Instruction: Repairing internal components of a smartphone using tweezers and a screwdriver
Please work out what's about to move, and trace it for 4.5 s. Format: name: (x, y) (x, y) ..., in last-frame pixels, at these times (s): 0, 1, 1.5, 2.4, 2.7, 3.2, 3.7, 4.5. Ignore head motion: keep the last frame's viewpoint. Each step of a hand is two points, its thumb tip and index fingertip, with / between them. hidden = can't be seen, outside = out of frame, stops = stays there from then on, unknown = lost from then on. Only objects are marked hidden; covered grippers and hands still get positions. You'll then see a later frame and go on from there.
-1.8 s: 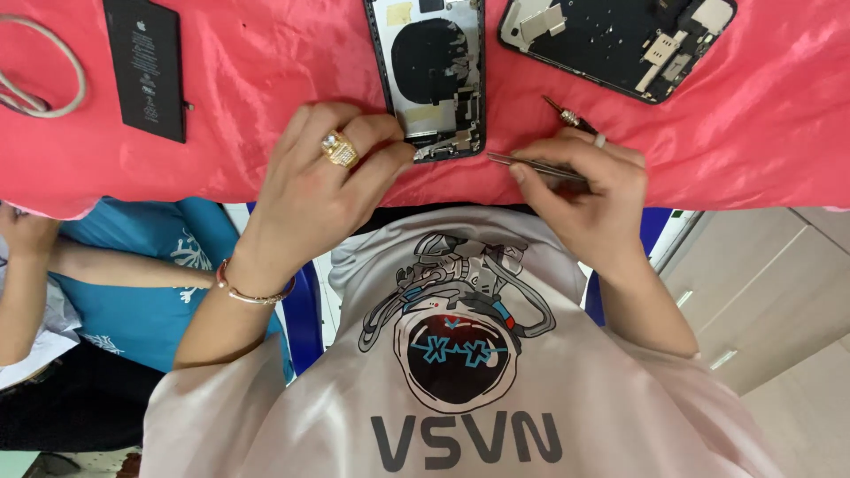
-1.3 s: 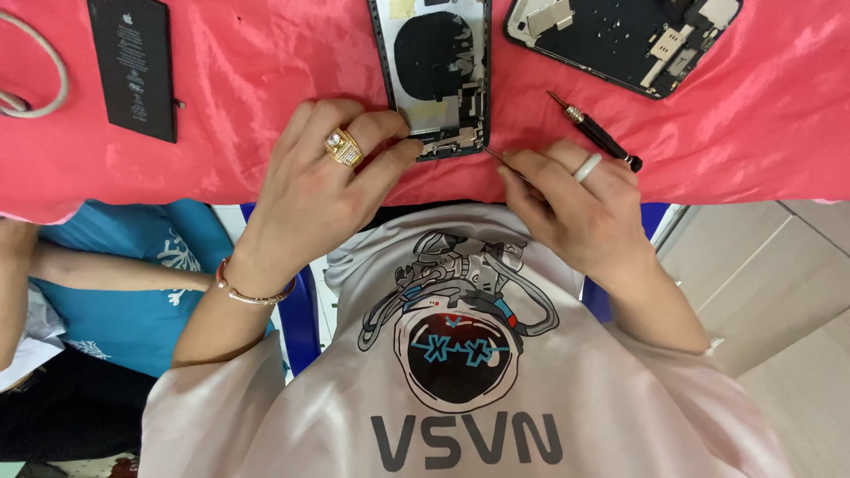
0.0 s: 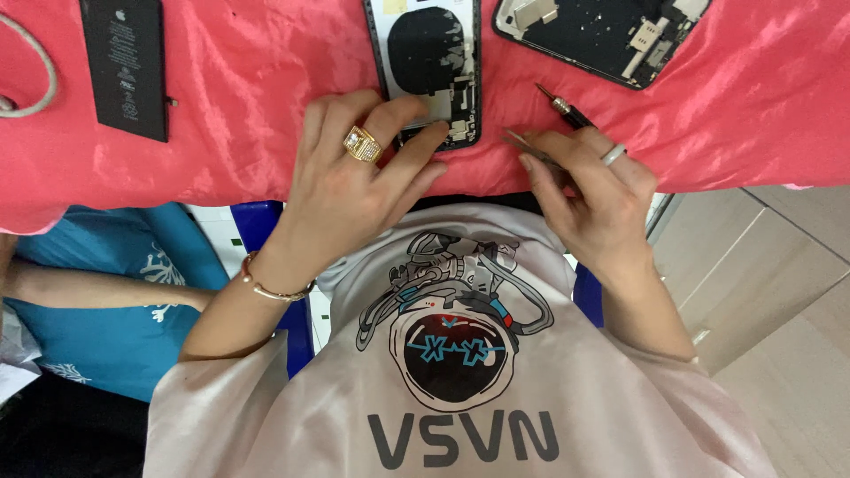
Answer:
open smartphone housing: (425, 46) (410, 15) (399, 33) (414, 65) (411, 71) (418, 78) (418, 80) (427, 80)
metal tweezers: (539, 155) (515, 130) (565, 196) (530, 194) (524, 193) (509, 190) (508, 193) (511, 197)
left hand: (450, 159)/(438, 128) (423, 120)/(394, 88) (452, 163)/(395, 106) (454, 185)/(394, 149) (451, 183)/(391, 144) (450, 186)/(384, 157) (451, 190)/(387, 160) (453, 190)/(385, 164)
right hand: (526, 153)/(524, 138) (503, 132)/(513, 125) (556, 202)/(572, 179) (537, 186)/(547, 179) (537, 188)/(544, 180) (540, 189)/(534, 185) (544, 192)/(530, 187) (523, 197)/(532, 190)

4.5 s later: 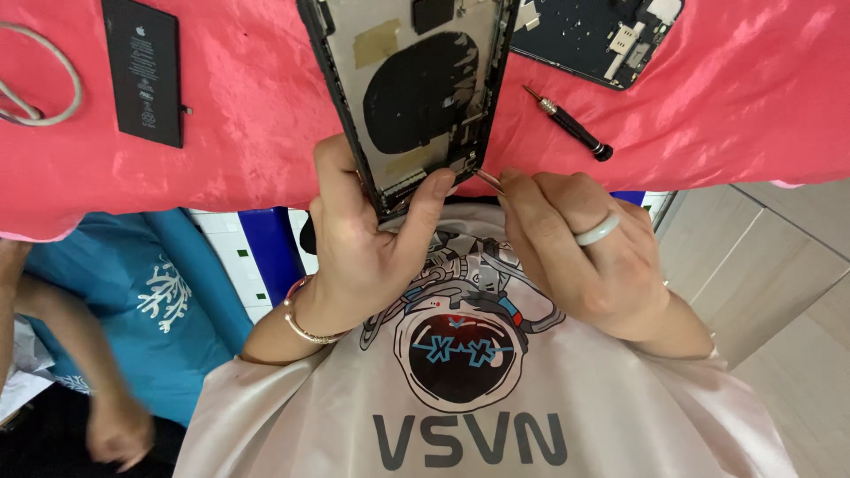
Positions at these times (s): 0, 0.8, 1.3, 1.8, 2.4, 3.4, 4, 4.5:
open smartphone housing: (418, 82) (420, 79) (420, 78) (423, 83) (423, 83) (420, 80) (416, 42) (422, 5)
metal tweezers: (497, 185) (498, 183) (499, 184) (497, 187) (498, 188) (503, 192) (539, 179) (554, 138)
left hand: (442, 178)/(380, 155) (442, 178)/(380, 152) (444, 179)/(382, 150) (442, 182)/(380, 160) (444, 183)/(382, 154) (444, 180)/(388, 150) (446, 130)/(399, 96) (445, 105)/(391, 37)
right hand: (507, 185)/(515, 177) (512, 186)/(515, 173) (505, 187)/(514, 172) (508, 190)/(511, 178) (509, 188)/(513, 178) (509, 197)/(516, 185) (521, 171)/(523, 157) (532, 130)/(531, 125)

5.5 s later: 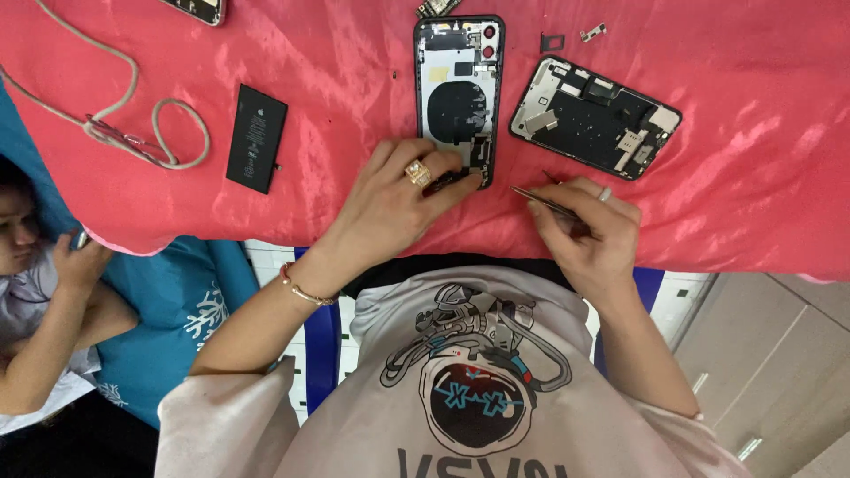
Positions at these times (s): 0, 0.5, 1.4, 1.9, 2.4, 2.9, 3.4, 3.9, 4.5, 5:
metal tweezers: (550, 204) (548, 202) (587, 183) (590, 165) stops
right hand: (531, 201)/(529, 193) (530, 195)/(530, 189) (576, 176)/(573, 169) (589, 159)/(587, 153) stops

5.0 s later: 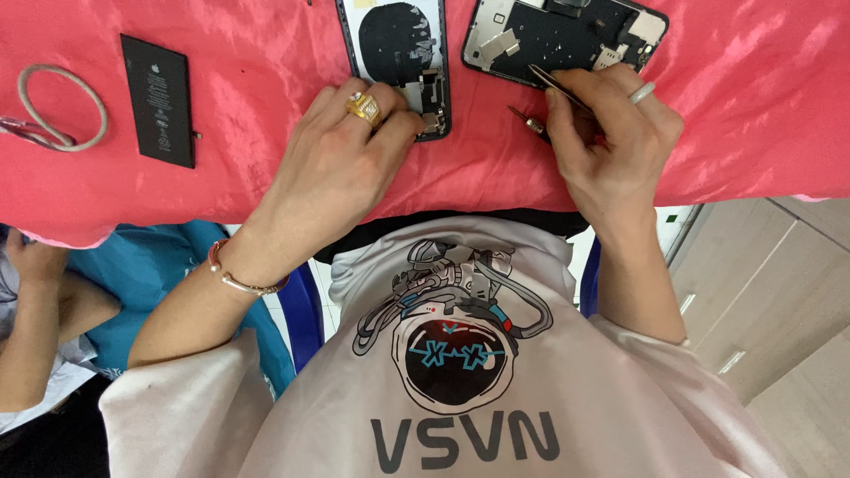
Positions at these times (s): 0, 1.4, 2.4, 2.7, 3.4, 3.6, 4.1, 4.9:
metal tweezers: (562, 90) (568, 90) (570, 91) (571, 92) (576, 108) (591, 119) (595, 154) (593, 241)
left hand: (404, 124)/(415, 122) (407, 135)/(423, 123) (412, 134)/(429, 125) (415, 134)/(432, 124) (464, 122)/(468, 98) (514, 116)/(525, 85) (534, 153)/(550, 135) (541, 222)/(534, 212)
right hand: (557, 82)/(554, 78) (561, 83)/(562, 79) (566, 84)/(563, 80) (569, 84)/(566, 81) (560, 99)/(558, 92) (564, 115)/(565, 107) (567, 153)/(562, 143) (591, 240)/(600, 226)

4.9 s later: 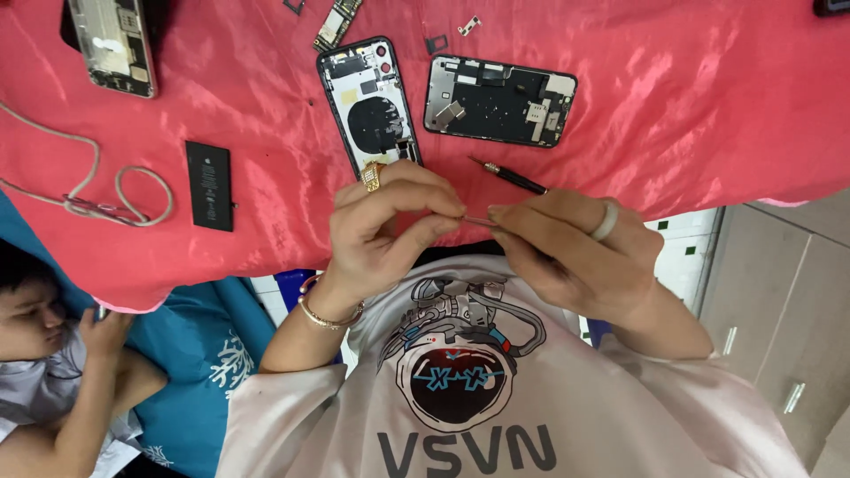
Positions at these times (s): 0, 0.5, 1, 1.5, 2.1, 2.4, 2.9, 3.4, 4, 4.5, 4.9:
metal tweezers: (497, 224) (495, 242) (499, 219) (492, 179) (472, 178) (471, 176) (475, 177) (479, 180) stops
small metal bracket: hidden hidden hidden (384, 182) (384, 182) (384, 182) (399, 181) (415, 180) (429, 181) (423, 196) (426, 196)
left hand: (459, 217)/(454, 211) (458, 233)/(461, 225) (463, 216)/(464, 200) (347, 192)/(341, 184) (360, 193)/(356, 192) (347, 189)/(358, 179) (377, 179)/(377, 171) (401, 183)/(388, 188) (413, 182)/(389, 192) (416, 193)/(389, 203) (416, 194)/(389, 205)
right hand: (496, 225)/(499, 213) (496, 243)/(500, 233) (498, 212)/(498, 209) (477, 176)/(480, 172) (456, 179)/(458, 174) (455, 175)/(458, 173) (459, 176)/(459, 172) (464, 178)/(464, 174) (468, 178)/(468, 175) stops

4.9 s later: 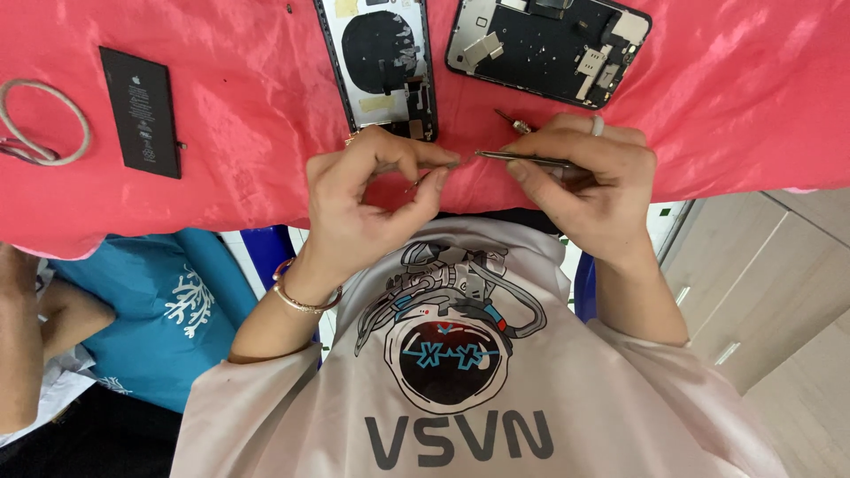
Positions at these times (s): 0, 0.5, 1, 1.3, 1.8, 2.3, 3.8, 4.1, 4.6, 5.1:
metal tweezers: (529, 158) (529, 158) (527, 158) (526, 159) (523, 159) (519, 165) (589, 127) (585, 124) (585, 122) (567, 147)
small metal bracket: (449, 166) (463, 163) (463, 161) (464, 160) (462, 159) (461, 161) (452, 149) (459, 150) (465, 149) (467, 144)
left hand: (444, 169)/(409, 182) (438, 171)/(450, 164) (434, 166)/(451, 166) (435, 162)/(452, 162) (438, 165)/(450, 159) (432, 167)/(447, 162) (437, 153)/(460, 145) (452, 153)/(470, 144) (463, 152)/(478, 141) (467, 147)/(478, 140)
right hand: (509, 156)/(509, 148) (507, 158)/(511, 150) (506, 154)/(507, 152) (505, 154)/(506, 153) (505, 155)/(505, 148) (504, 160)/(503, 152) (597, 127)/(594, 116) (592, 127)/(588, 112) (593, 124)/(589, 112) (570, 151)/(576, 134)

